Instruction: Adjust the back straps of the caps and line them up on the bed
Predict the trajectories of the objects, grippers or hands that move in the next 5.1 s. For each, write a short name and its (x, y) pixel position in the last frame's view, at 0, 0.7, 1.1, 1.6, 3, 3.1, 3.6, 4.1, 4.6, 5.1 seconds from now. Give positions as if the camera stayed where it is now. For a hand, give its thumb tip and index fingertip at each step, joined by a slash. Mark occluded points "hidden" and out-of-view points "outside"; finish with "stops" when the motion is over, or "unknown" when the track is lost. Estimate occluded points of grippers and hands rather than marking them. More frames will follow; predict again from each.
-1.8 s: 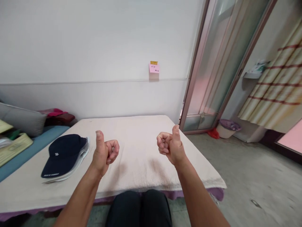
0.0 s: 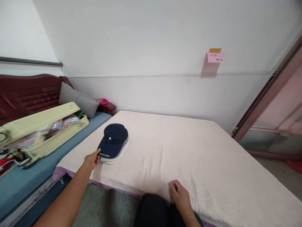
navy blue baseball cap: (113, 139) (122, 131) (165, 174) (191, 209) outside outside outside outside outside outside
left hand: (99, 147)/(99, 147) (116, 146)/(113, 145) (153, 198)/(153, 186) outside outside (174, 222)/(175, 217) outside/(177, 211) outside outside outside
right hand: (170, 183)/(170, 189) (169, 184)/(172, 191) (209, 184)/(189, 180) (229, 205)/(212, 193) outside outside outside outside outside outside

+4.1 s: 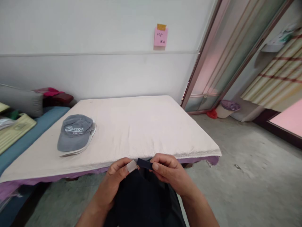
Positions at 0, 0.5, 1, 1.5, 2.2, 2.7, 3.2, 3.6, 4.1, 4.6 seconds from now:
navy blue baseball cap: (144, 195) (143, 197) (143, 201) (143, 201) (143, 202) (144, 200) (145, 198) (147, 197) (148, 190) (147, 191)
left hand: (134, 164)/(135, 167) (139, 166)/(139, 169) (142, 169)/(142, 174) (142, 170)/(141, 175) (141, 169)/(140, 176) (143, 168)/(141, 176) (144, 170)/(137, 171) (143, 162)/(138, 170) (146, 168)/(138, 168) (144, 167)/(140, 162)
right hand: (152, 164)/(153, 172) (152, 167)/(152, 175) (150, 171)/(151, 180) (149, 170)/(150, 177) (146, 170)/(151, 177) (147, 171)/(141, 161) (145, 169)/(144, 164) (145, 170)/(140, 161) (151, 161)/(156, 164) (149, 164)/(154, 168)

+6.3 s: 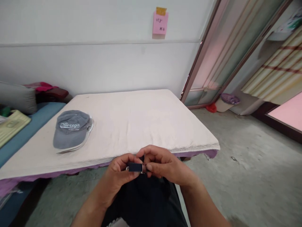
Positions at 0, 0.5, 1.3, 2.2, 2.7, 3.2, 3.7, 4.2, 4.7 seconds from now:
navy blue baseball cap: (145, 197) (144, 197) (145, 198) (145, 199) (144, 198) (142, 197) (140, 182) (140, 166) (140, 155)
left hand: (141, 169)/(140, 163) (140, 169)/(138, 163) (141, 174)/(134, 171) (143, 173)/(136, 170) (140, 166)/(136, 170) (138, 159)/(131, 163) (122, 150)/(122, 149) (114, 148)/(124, 146) (124, 158)/(122, 150)
right hand: (146, 167)/(138, 157) (145, 168)/(139, 158) (143, 166)/(141, 159) (145, 168)/(142, 161) (141, 169)/(140, 163) (138, 165)/(137, 159) (147, 156)/(140, 149) (157, 140)/(157, 139) (159, 132)/(156, 134)

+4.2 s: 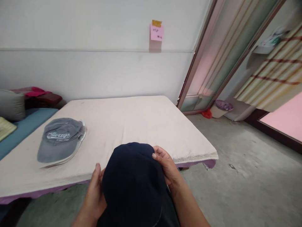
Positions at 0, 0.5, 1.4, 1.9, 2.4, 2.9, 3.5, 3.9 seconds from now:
navy blue baseball cap: (134, 184) (134, 169) (163, 109) (169, 112) stops
gray baseball cap with white lettering: (59, 139) (59, 139) (59, 139) (59, 139) (59, 139) (59, 139) (58, 131) (102, 136)
left hand: (105, 163)/(117, 160) (117, 173)/(116, 163) (126, 151)/(128, 152) (127, 151)/(128, 153) (66, 165)/(65, 164) (50, 162)/(48, 162) (54, 142)/(49, 148) (92, 147)/(89, 153)
right hand: (152, 155)/(153, 153) (155, 144)/(152, 145) (172, 113)/(172, 113) (176, 121)/(180, 121) (165, 137)/(166, 135) (164, 137)/(164, 136) (164, 137)/(164, 136) (138, 142)/(136, 145)

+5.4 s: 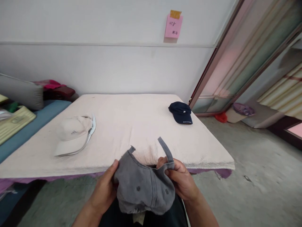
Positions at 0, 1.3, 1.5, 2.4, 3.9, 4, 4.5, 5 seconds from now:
gray baseball cap with white lettering: (144, 186) (149, 215) (148, 213) (142, 214) (142, 217) (143, 217) (144, 218) (144, 220)
left hand: (118, 163)/(124, 163) (145, 176)/(146, 174) (142, 173)/(144, 174) (140, 173)/(141, 170) (142, 172)/(139, 176) (143, 174)/(141, 178) (142, 177)/(144, 177) (143, 178)/(141, 186)
right hand: (164, 171)/(161, 170) (151, 170)/(154, 180) (155, 168)/(152, 175) (149, 173)/(147, 183) (148, 176)/(145, 171) (149, 181)/(143, 167) (150, 177)/(145, 167) (150, 183)/(150, 187)

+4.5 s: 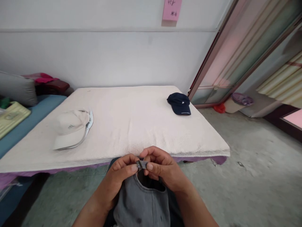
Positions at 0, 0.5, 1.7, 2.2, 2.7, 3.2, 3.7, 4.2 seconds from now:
gray baseball cap with white lettering: (142, 202) (142, 203) (147, 193) (148, 192) stops
left hand: (139, 165)/(141, 166) (140, 167)/(138, 174) (139, 168)/(136, 168) (139, 170)/(138, 170) (144, 168)/(141, 168) (145, 169)/(142, 169) (145, 168)/(144, 167) (145, 168)/(144, 168)
right hand: (147, 165)/(142, 157) (146, 170)/(147, 175) (154, 160)/(153, 159) (154, 164)/(153, 165) (151, 164)/(153, 165) (149, 166)/(151, 167) (149, 164)/(151, 165) (148, 166)/(149, 164)

